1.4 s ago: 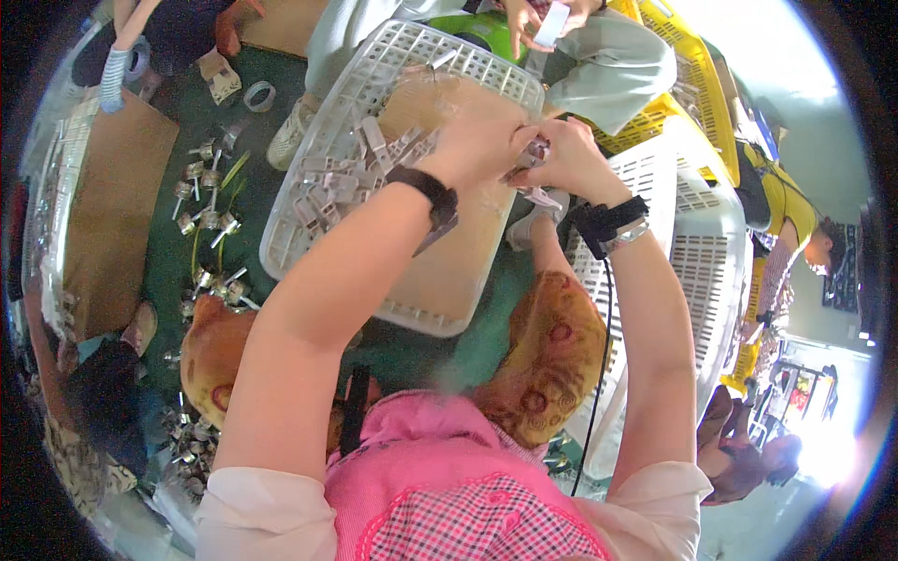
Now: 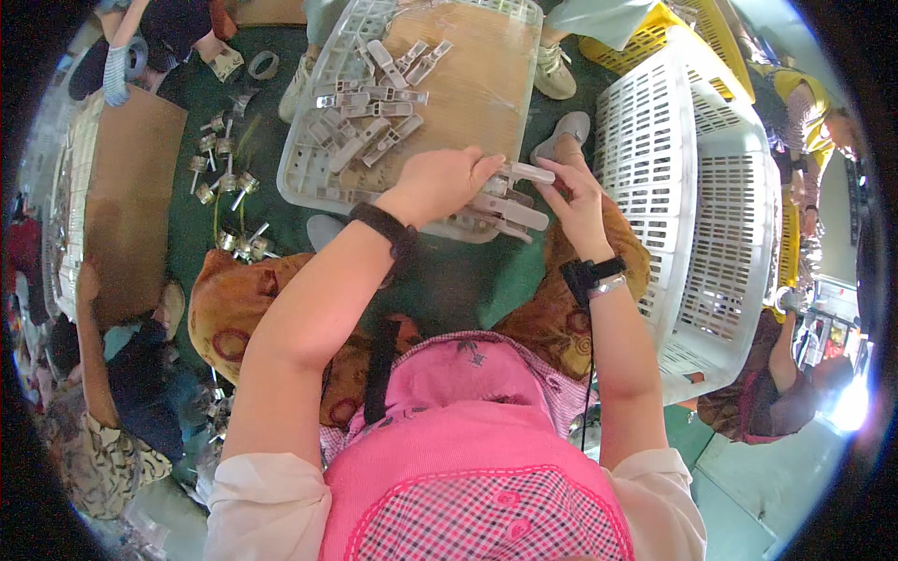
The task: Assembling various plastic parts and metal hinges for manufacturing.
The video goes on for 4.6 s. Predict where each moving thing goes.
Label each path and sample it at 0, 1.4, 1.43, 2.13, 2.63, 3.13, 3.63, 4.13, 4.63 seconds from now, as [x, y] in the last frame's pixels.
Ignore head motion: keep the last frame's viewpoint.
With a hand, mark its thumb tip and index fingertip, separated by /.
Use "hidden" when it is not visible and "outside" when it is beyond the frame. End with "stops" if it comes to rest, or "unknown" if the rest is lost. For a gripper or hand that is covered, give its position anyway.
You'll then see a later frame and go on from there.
metal hub with shaft and gray plastic hinge clips: [502, 194] [510, 162] [510, 161] [519, 119] [520, 111] [525, 86] [529, 71] [535, 59] [520, 94]
left hand: [496, 161]/[479, 163] [503, 133]/[486, 134] [504, 129]/[484, 135] [511, 91]/[496, 89] [511, 68]/[488, 88] [520, 58]/[499, 52] [521, 33]/[500, 48] [530, 24]/[520, 25] [515, 60]/[500, 59]
right hand: [542, 187]/[542, 167] [540, 151]/[539, 143] [540, 147]/[539, 137] [550, 124]/[548, 113] [552, 94]/[551, 87] [540, 90]/[537, 89] [552, 69]/[554, 69] [547, 72]/[544, 73] [529, 108]/[522, 109]

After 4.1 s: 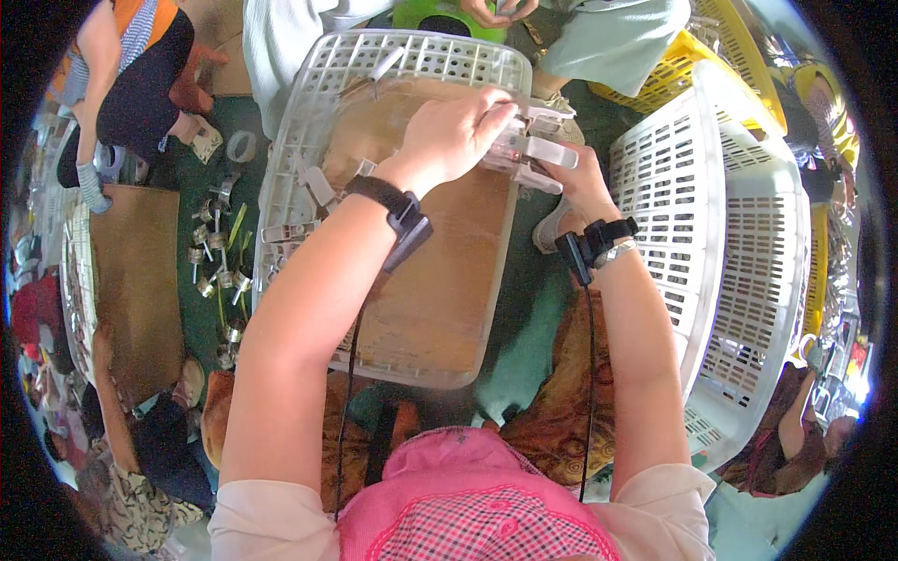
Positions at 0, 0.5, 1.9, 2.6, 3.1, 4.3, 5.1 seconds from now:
metal hub with shaft and gray plastic hinge clips: [522, 143] [499, 210] [467, 317] [459, 340] [459, 341] [459, 352] [447, 353]
left hand: [507, 106]/[498, 99] [482, 183]/[470, 166] [436, 295]/[440, 275] [442, 285]/[450, 275] [440, 306]/[444, 295] [445, 329]/[443, 324] [435, 333]/[435, 324]
right hand: [541, 152]/[538, 151] [513, 219]/[507, 217] [509, 382]/[526, 359] [473, 386]/[469, 359] [458, 370]/[456, 341] [462, 374]/[467, 348] [455, 376]/[459, 348]

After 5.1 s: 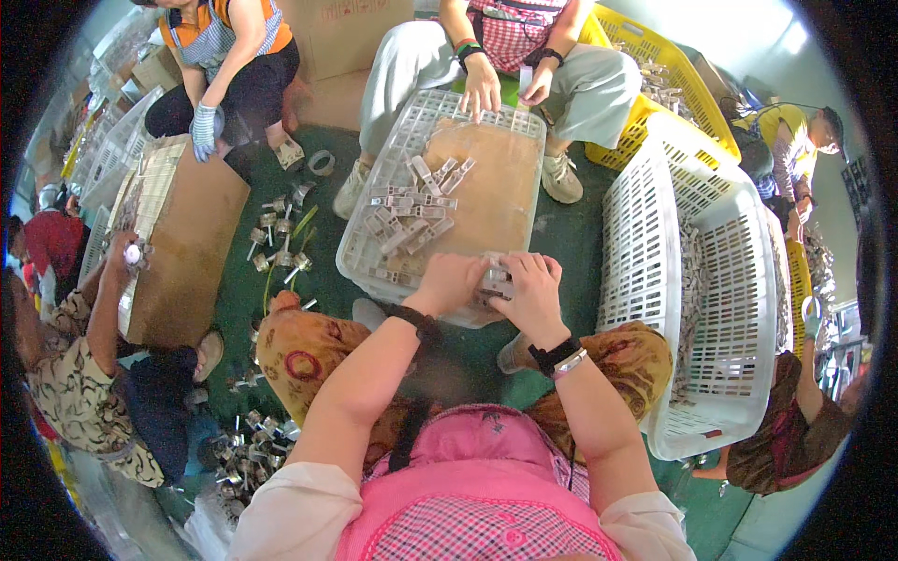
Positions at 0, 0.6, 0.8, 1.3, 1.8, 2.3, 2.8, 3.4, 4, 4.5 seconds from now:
metal hub with shaft and gray plastic hinge clips: [492, 282] [503, 282] [506, 285] [503, 276] [510, 295] [509, 295] [512, 300] [523, 367] [495, 310] [465, 238]
strip of clear tape: hidden hidden hidden hidden hidden [551, 161] [555, 156] [544, 237] [545, 272] [546, 338]
left hand: [485, 265]/[481, 272] [492, 267]/[486, 271] [495, 269]/[491, 269] [495, 262]/[488, 267] [487, 276]/[476, 286] [486, 290]/[474, 292] [487, 299]/[478, 296] [478, 365]/[483, 351] [455, 306]/[450, 303] [435, 245]/[427, 248]
right hand: [498, 299]/[505, 262] [507, 297]/[512, 262] [508, 296]/[511, 260] [507, 289]/[510, 253] [555, 162]/[557, 169] [531, 134]/[542, 141] [537, 131]/[560, 135] [575, 53]/[569, 64] [720, 82]/[690, 61] [648, 406]/[634, 398]

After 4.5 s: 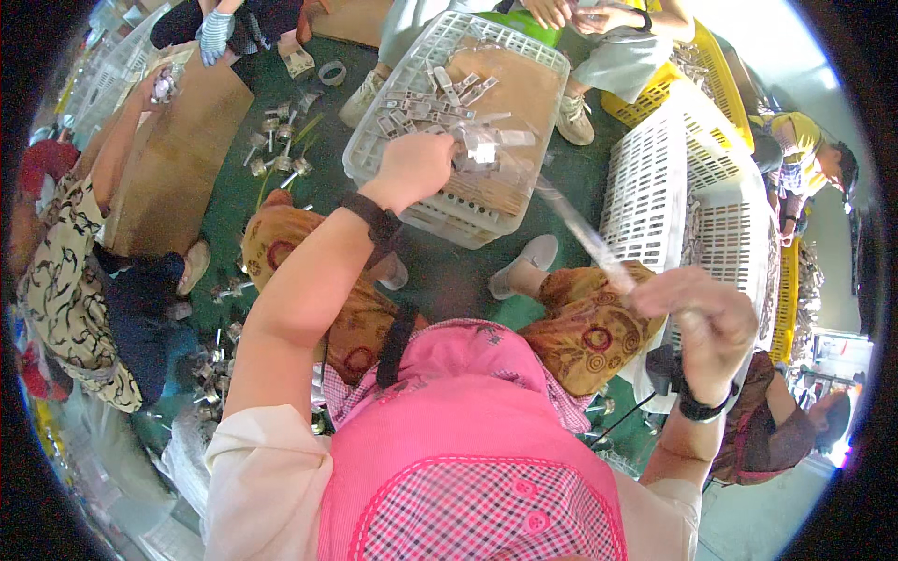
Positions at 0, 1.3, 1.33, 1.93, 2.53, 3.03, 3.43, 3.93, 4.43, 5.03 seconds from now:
metal hub with shaft and gray plastic hinge clips: [481, 147] [464, 110] [465, 111] [465, 132] [477, 217] [470, 181] [458, 181] [430, 153] [437, 157] [435, 186]
strip of clear tape: [578, 229] [532, 262] [530, 262] [500, 216] [478, 259] [478, 233] [475, 225] [491, 223] [492, 227] [471, 241]
left hand: [451, 150]/[440, 153] [416, 118]/[425, 131] [416, 119]/[425, 132] [411, 166]/[429, 176] [438, 259]/[439, 276] [446, 227]/[456, 208] [431, 170]/[443, 166] [388, 128]/[424, 155] [393, 124]/[435, 162] [375, 146]/[452, 193]
right hand: [674, 311]/[658, 305] [560, 321]/[555, 308] [559, 319]/[554, 306] [547, 276]/[545, 264] [517, 270]/[512, 251] [511, 253]/[513, 242] [498, 262]/[499, 247] [539, 293]/[534, 266] [540, 280]/[537, 263] [530, 284]/[522, 269]

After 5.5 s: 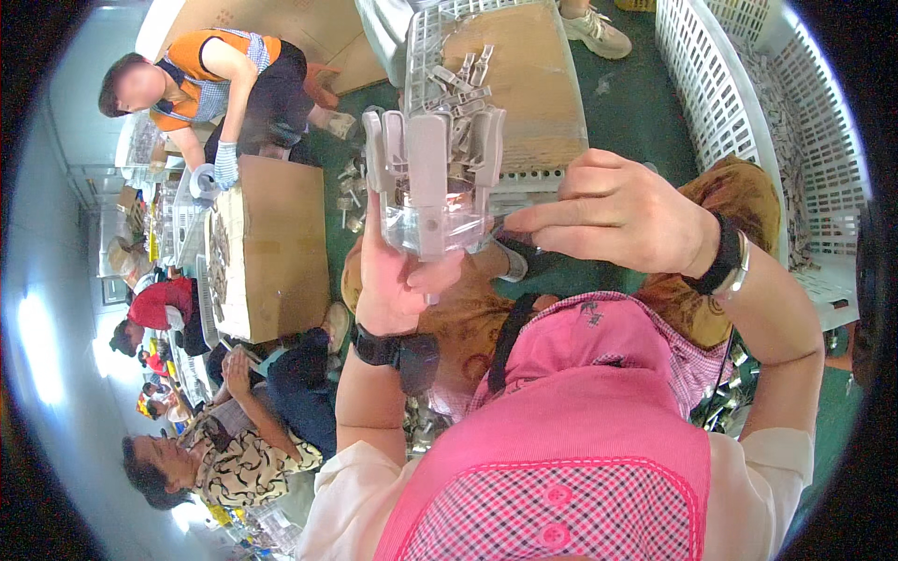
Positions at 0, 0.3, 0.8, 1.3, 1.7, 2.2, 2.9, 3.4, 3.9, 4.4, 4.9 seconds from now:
metal hub with shaft and gray plastic hinge clips: [435, 189] [441, 200] [456, 192] [458, 188] [397, 172] [416, 177] [524, 178] [490, 171] [494, 179] [528, 184] [543, 201]
strip of clear tape: [484, 229] [479, 236] [476, 224] [471, 229] [456, 202] [454, 208] hidden hidden hidden hidden hidden
left hand: [365, 185]/[456, 182] [367, 212]/[441, 196] [422, 204]/[473, 204] [382, 191]/[444, 187] [331, 193]/[401, 163] [357, 201]/[427, 173] [560, 254]/[492, 150] [533, 237]/[462, 141] [514, 232]/[476, 149] [547, 257]/[492, 141] [553, 263]/[499, 143]
right hand: [584, 252]/[561, 235] [573, 252]/[549, 240] [564, 255]/[542, 244] [559, 259]/[533, 246] [477, 205]/[483, 177] [466, 198]/[476, 180] [537, 244]/[551, 159] [535, 223]/[533, 161] [505, 239]/[525, 162] [520, 256]/[507, 162] [538, 270]/[528, 150]

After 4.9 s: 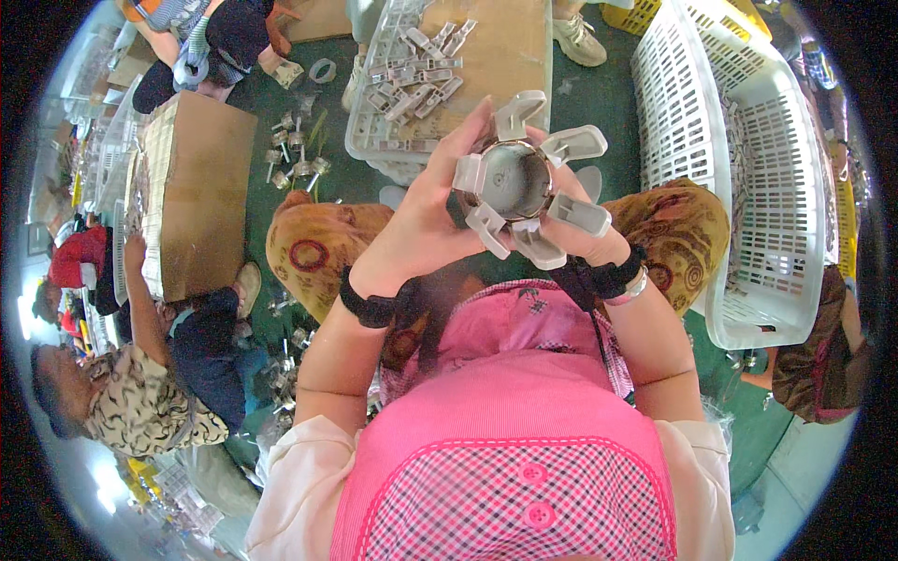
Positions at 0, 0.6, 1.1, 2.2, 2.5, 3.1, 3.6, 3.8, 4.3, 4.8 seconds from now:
metal hub with shaft and gray plastic hinge clips: [516, 180] [519, 138] [519, 124] [469, 145] [470, 148] [457, 159] [461, 162] [459, 159] [468, 164] [485, 144]
left hand: [514, 243]/[486, 112] [533, 221]/[444, 92] [478, 175]/[459, 119] [485, 194]/[442, 86] [480, 187]/[442, 96] [478, 186]/[410, 94] [475, 195]/[413, 94] [480, 198]/[414, 91] [487, 197]/[429, 98] [496, 167]/[440, 93]
right hand: [499, 249]/[506, 127] [497, 211]/[507, 131] [515, 192]/[495, 142] [507, 201]/[515, 145] [516, 192]/[515, 136] [505, 200]/[508, 132] [506, 205]/[507, 143] [509, 201]/[511, 137] [520, 205]/[521, 144] [512, 203]/[522, 148]

